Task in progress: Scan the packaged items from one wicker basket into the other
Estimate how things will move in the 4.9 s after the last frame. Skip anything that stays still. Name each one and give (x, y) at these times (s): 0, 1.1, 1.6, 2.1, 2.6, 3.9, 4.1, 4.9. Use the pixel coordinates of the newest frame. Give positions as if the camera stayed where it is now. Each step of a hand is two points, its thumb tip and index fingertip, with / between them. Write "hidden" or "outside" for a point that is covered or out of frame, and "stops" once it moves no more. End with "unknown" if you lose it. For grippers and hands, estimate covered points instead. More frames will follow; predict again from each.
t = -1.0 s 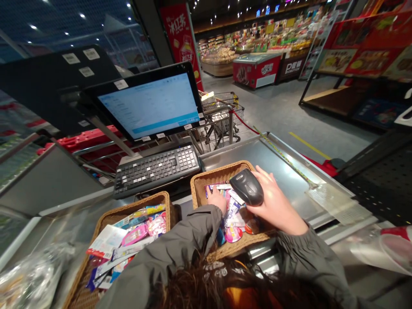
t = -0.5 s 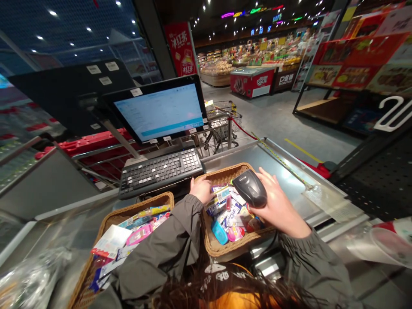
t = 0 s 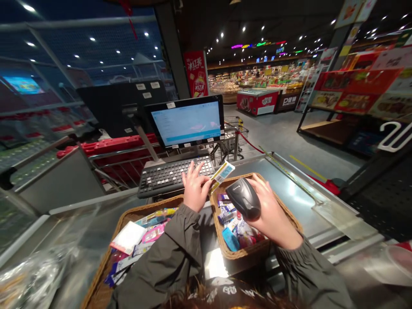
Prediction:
black handheld barcode scanner: (244, 198) (180, 228) (171, 238) (167, 242) (157, 250) (266, 209) (270, 202) (276, 190)
long yellow and blue packet: (222, 173) (158, 190) (149, 196) (145, 205) (139, 228) (141, 233) stops
left hand: (209, 181)/(211, 185) (144, 201)/(148, 205) (135, 207)/(139, 210) (130, 215)/(134, 218) (128, 231)/(130, 238) (236, 209)/(230, 206) (242, 210)/(238, 205) (240, 202)/(241, 203)
right hand: (244, 211)/(239, 188) (186, 243)/(173, 220) (178, 255)/(163, 232) (171, 260)/(160, 234) (158, 268)/(150, 243) (262, 224)/(262, 198) (265, 215)/(268, 189) (272, 202)/(273, 180)

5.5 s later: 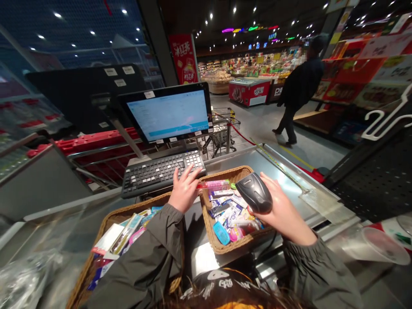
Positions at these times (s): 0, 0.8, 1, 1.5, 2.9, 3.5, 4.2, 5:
black handheld barcode scanner: (254, 192) (204, 217) (188, 224) (161, 239) (174, 220) (232, 187) (251, 180) (236, 191)
pink candy tube: (215, 185) (165, 188) (148, 195) (126, 209) (149, 236) stops
white and purple stick pack: hidden hidden hidden hidden hidden hidden (236, 206) (204, 185)
left hand: (200, 187)/(200, 187) (141, 199)/(143, 194) (122, 210)/(125, 205) (95, 228)/(99, 222) (131, 248)/(131, 240) (197, 218)/(196, 212) (241, 219)/(240, 220) (189, 183)/(189, 188)
right hand: (250, 207)/(250, 182) (209, 233)/(198, 209) (195, 240)/(182, 217) (168, 258)/(154, 234) (178, 238)/(169, 214) (230, 202)/(229, 179) (248, 194)/(249, 173) (236, 207)/(232, 185)

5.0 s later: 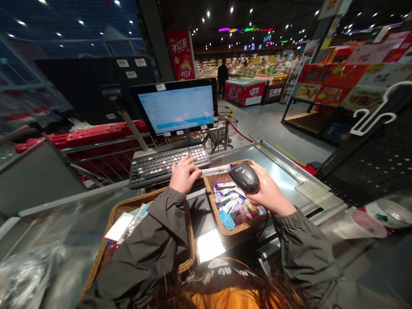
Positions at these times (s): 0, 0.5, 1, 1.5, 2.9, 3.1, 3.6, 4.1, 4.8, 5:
black handheld barcode scanner: (245, 177) (206, 194) (182, 208) (174, 217) (234, 185) (254, 181) (273, 174) (269, 170) (273, 172) (270, 174)
white and purple stick pack: (218, 170) (175, 177) (149, 190) (140, 196) hidden hidden (159, 219) stops
flat white packet with red edge: hidden hidden hidden hidden hidden hidden hidden hidden (241, 176) (234, 167)
left hand: (200, 171)/(199, 176) (152, 180)/(153, 188) (122, 196)/(122, 205) (113, 204)/(114, 212) (188, 199)/(188, 195) (216, 196)/(215, 192) (234, 185)/(235, 187) (240, 185)/(238, 185) (235, 173)/(233, 176) (224, 166)/(222, 169)
right hand: (245, 190)/(241, 172) (210, 210)/(200, 190) (188, 225)/(177, 203) (180, 233)/(169, 212) (235, 201)/(229, 179) (251, 196)/(251, 173) (270, 186)/(272, 165) (267, 180)/(266, 163) (269, 182)/(271, 164) (264, 184)/(268, 165)

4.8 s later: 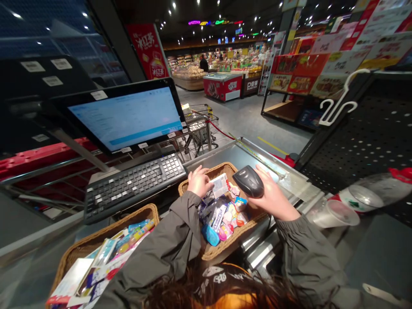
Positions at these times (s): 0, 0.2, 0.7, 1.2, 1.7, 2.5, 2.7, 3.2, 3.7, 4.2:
black handheld barcode scanner: (248, 181) (245, 186) (191, 212) (144, 241) (127, 258) (125, 270) (126, 272) (119, 277) (126, 266) (200, 212)
flat white packet with red edge: (220, 185) (208, 179) (158, 196) (113, 224) (98, 237) (103, 250) (103, 255) (98, 260) (106, 248) (106, 248)
left hand: (213, 184)/(210, 187) (197, 182)/(195, 184) (131, 206)/(135, 209) (73, 244)/(79, 246) (53, 258)/(59, 263) (65, 266)/(70, 271) (70, 268)/(76, 272) (70, 270)/(71, 282) (79, 262)/(84, 265) (133, 232)/(136, 226)
right hand: (246, 194)/(246, 172) (240, 199)/(242, 175) (198, 227)/(183, 205) (155, 259)/(137, 238) (137, 276)/(118, 250) (136, 289)/(116, 263) (136, 293)/(117, 268) (128, 296)/(109, 276) (134, 287)/(117, 261) (202, 229)/(194, 204)

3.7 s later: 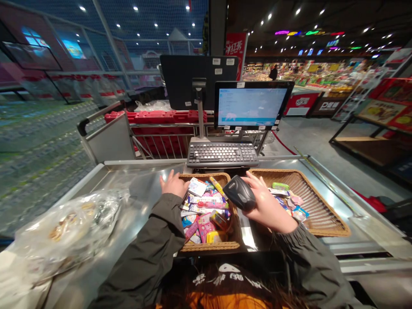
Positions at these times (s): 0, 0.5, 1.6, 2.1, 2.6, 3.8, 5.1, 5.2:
black handheld barcode scanner: (240, 193) (300, 186) (330, 184) (331, 185) (345, 194) (305, 189) (249, 189) (248, 190)
white and purple stick pack: hidden hidden (264, 191) (262, 192) (266, 188) (269, 156) (222, 161) (222, 161)
left hand: (189, 181)/(187, 186) (237, 178)/(236, 176) (276, 203)/(274, 206) (273, 204)/(273, 205) (279, 201)/(280, 195) (261, 160)/(260, 158) (208, 167)/(207, 166) (208, 166)/(207, 166)
right hand: (244, 208)/(235, 188) (298, 199)/(295, 178) (326, 195)/(325, 177) (330, 197)/(327, 179) (339, 206)/(340, 184) (305, 200)/(299, 179) (256, 203)/(242, 183) (256, 204)/(241, 183)

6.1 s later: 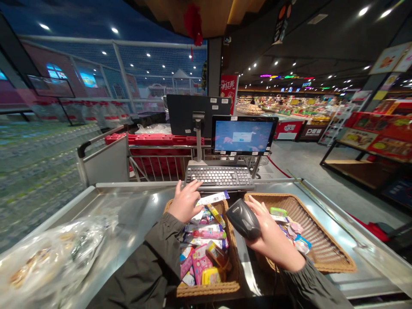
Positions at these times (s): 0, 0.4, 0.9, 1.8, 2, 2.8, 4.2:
black handheld barcode scanner: (244, 219) (244, 221) (249, 222) (318, 224) (333, 227) (335, 221) (268, 221)
white and purple stick pack: (213, 198) (198, 214) (192, 218) (182, 227) (182, 227) (182, 227) hidden
white and purple stick pack: hidden hidden hidden hidden hidden (264, 222) (235, 200)
left hand: (201, 205)/(199, 204) (195, 227)/(195, 223) (207, 221)/(208, 216) (261, 225)/(260, 221) (271, 226)/(269, 221) (283, 243)/(281, 242) (230, 203)/(229, 209)
right hand: (248, 234)/(237, 211) (249, 236)/(238, 214) (258, 239)/(243, 214) (314, 239)/(315, 214) (328, 241)/(330, 217) (332, 232)/(332, 210) (276, 238)/(263, 214)

